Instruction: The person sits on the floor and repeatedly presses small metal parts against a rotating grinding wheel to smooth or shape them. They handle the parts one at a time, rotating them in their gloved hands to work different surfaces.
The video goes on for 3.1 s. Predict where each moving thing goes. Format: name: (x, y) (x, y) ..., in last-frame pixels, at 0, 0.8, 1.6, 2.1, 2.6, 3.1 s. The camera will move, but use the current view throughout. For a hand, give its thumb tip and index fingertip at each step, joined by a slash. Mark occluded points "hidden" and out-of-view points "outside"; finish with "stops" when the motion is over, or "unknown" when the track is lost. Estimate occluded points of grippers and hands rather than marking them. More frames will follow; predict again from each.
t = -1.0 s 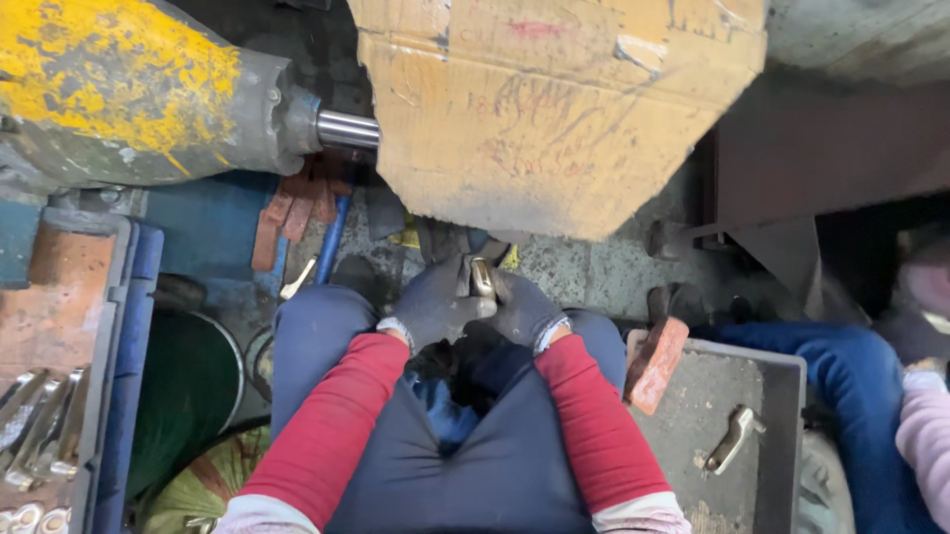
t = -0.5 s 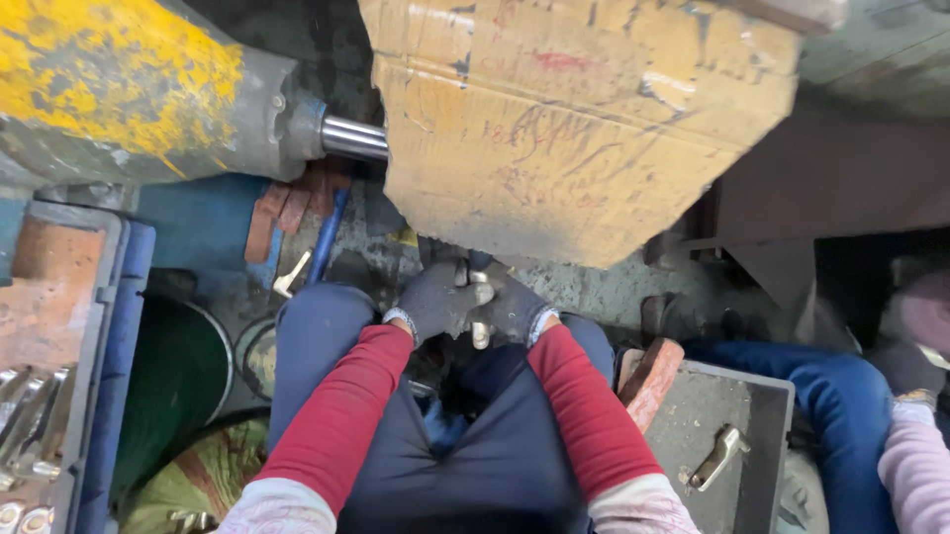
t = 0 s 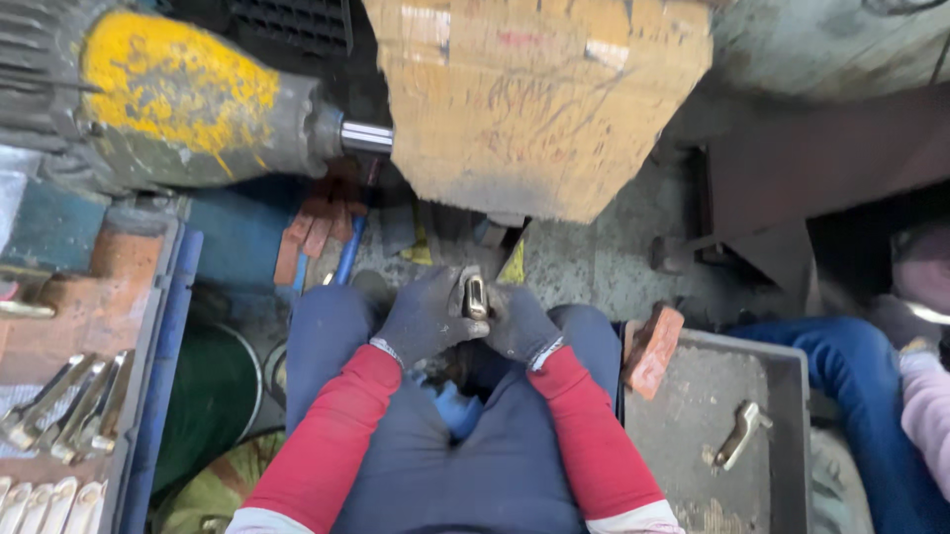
shiny metal handle: (475, 297) (472, 286) (477, 290) (484, 277) (468, 271) (465, 262)
left hand: (478, 331)/(466, 281) (482, 276)/(474, 270) (478, 320)/(465, 277) (479, 303)/(453, 276) (463, 273)/(444, 253) (467, 256)/(440, 247)
right hand: (472, 320)/(466, 306) (465, 274)/(455, 276) (470, 313)/(466, 302) (469, 284)/(457, 278) (456, 282)/(455, 272) (457, 303)/(456, 302)

